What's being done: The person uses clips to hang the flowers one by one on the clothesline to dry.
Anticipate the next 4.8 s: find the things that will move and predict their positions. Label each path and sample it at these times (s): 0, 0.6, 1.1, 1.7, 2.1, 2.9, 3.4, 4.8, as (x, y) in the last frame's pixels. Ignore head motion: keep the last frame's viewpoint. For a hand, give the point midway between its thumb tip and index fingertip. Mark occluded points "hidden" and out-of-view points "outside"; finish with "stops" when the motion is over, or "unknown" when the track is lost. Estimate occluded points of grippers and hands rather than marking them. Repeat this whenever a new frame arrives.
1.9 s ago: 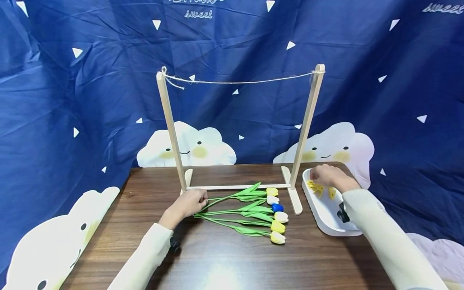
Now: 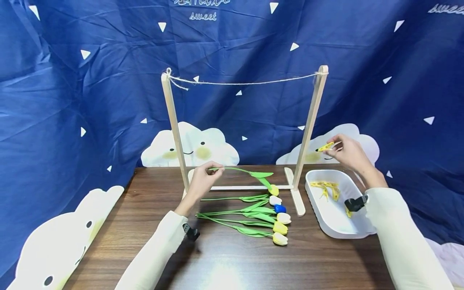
yellow tulip: (249, 173) (240, 157) (210, 143) (203, 126) (199, 121) (194, 116) (196, 117) (199, 118)
yellow clothespin: (326, 147) (327, 116) (278, 114) (226, 98) (214, 83) (192, 78) stops
left hand: (229, 168) (227, 138) (212, 113) (206, 94) (199, 91) (195, 91) (198, 91) (208, 136)
right hand: (331, 148) (334, 111) (282, 108) (231, 94) (220, 78) (199, 71) (197, 74) (269, 103)

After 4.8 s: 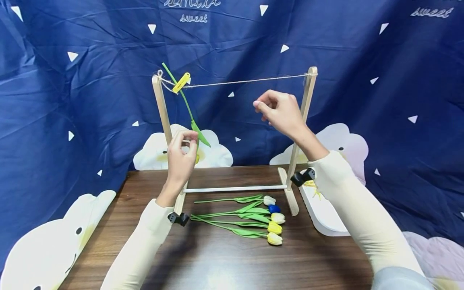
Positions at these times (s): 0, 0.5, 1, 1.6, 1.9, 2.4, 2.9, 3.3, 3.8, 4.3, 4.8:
white tulip: (238, 199) (238, 199) (238, 199) (238, 199) (237, 199) (236, 196) (239, 195) (238, 193) (235, 188) (233, 181) (231, 177)
yellow clothespin: (310, 184) (310, 184) (310, 184) (310, 184) (310, 184) (309, 187) (310, 188) (309, 183) (311, 174) (310, 162) (308, 151)
left hand: (201, 137) (215, 167) (217, 190) (212, 202) (212, 202) (212, 199) (218, 194) (220, 190) (221, 176) (227, 165) (231, 161)
right hand: (260, 104) (291, 133) (309, 151) (315, 170) (317, 178) (316, 188) (318, 191) (316, 186) (316, 174) (314, 162) (313, 151)

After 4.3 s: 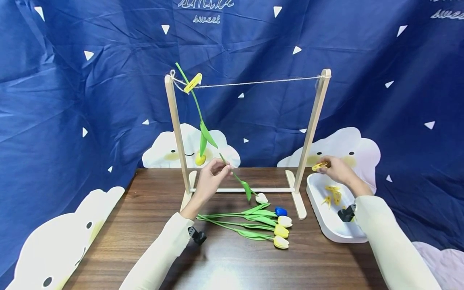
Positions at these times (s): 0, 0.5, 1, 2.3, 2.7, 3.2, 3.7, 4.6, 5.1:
white tulip: (241, 182) (240, 178) (234, 172) (224, 128) (222, 122) (220, 122) (216, 119) (217, 119) (214, 115)
yellow clothespin: (320, 166) (318, 154) (323, 132) (274, 111) (250, 98) (232, 80) (219, 82) (215, 86) (217, 85)
left hand: (235, 166) (240, 162) (239, 149) (232, 97) (227, 93) (222, 92) (219, 92) (218, 98) (218, 105)
right hand: (324, 166) (322, 155) (330, 132) (279, 104) (257, 94) (241, 74) (228, 75) (227, 74) (243, 72)

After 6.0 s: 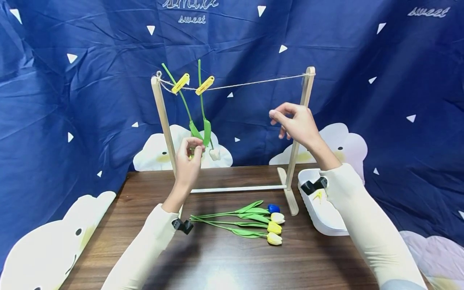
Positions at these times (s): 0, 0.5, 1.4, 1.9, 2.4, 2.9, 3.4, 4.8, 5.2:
blue tulip: (239, 210) (239, 210) (239, 210) (238, 210) (237, 208) (239, 204) (239, 198) (234, 188) (228, 178)
yellow clothespin: hidden (323, 184) (323, 184) (320, 184) (320, 180) (320, 176) (325, 170) (314, 161) (313, 155)
left hand: (206, 144) (215, 175) (217, 210) (217, 213) (216, 209) (219, 206) (218, 195) (226, 173) (230, 166)
right hand: (276, 114) (300, 140) (326, 173) (329, 187) unknown

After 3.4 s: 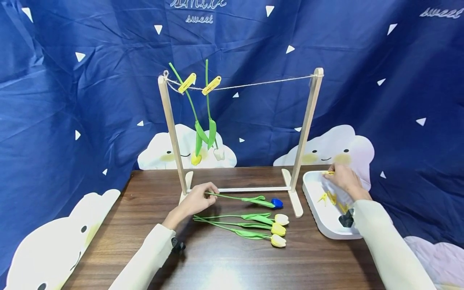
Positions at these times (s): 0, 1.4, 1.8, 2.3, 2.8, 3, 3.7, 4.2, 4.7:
blue tulip: (244, 199) (240, 189) (234, 179) (238, 169) (240, 155) (238, 148) (229, 128) (228, 121) (228, 120)
yellow clothespin: (331, 172) (320, 163) (319, 157) (316, 144) (307, 139) (296, 138) (270, 127) (253, 103) (241, 81)
left hand: (222, 196) (230, 174) (235, 167) (242, 155) (245, 137) (245, 129) (236, 102) (235, 99) (232, 98)
right hand: (332, 175) (326, 163) (323, 158) (318, 140) (311, 137) (300, 136) (273, 122) (260, 99) (250, 76)

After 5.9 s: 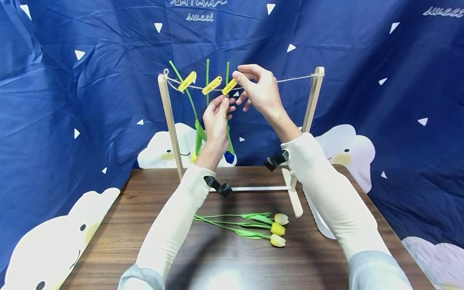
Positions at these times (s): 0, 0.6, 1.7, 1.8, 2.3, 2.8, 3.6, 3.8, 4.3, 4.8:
cream white tulip: (246, 216) (246, 216) (246, 216) (246, 216) (246, 216) (246, 216) (246, 216) (245, 215) (249, 210) (249, 206)
yellow clothespin: (324, 198) (324, 198) (324, 198) (324, 198) (324, 198) (324, 198) (323, 200) (320, 195) (316, 185) (321, 179)
left hand: (233, 96) (233, 100) (223, 145) (222, 151) (224, 174) (228, 197) (227, 216) (227, 214) (227, 206) (221, 203)
right hand: (240, 72) (257, 76) (304, 126) (309, 131) (324, 156) (329, 181) (326, 197) (326, 196) (321, 187) (323, 180)

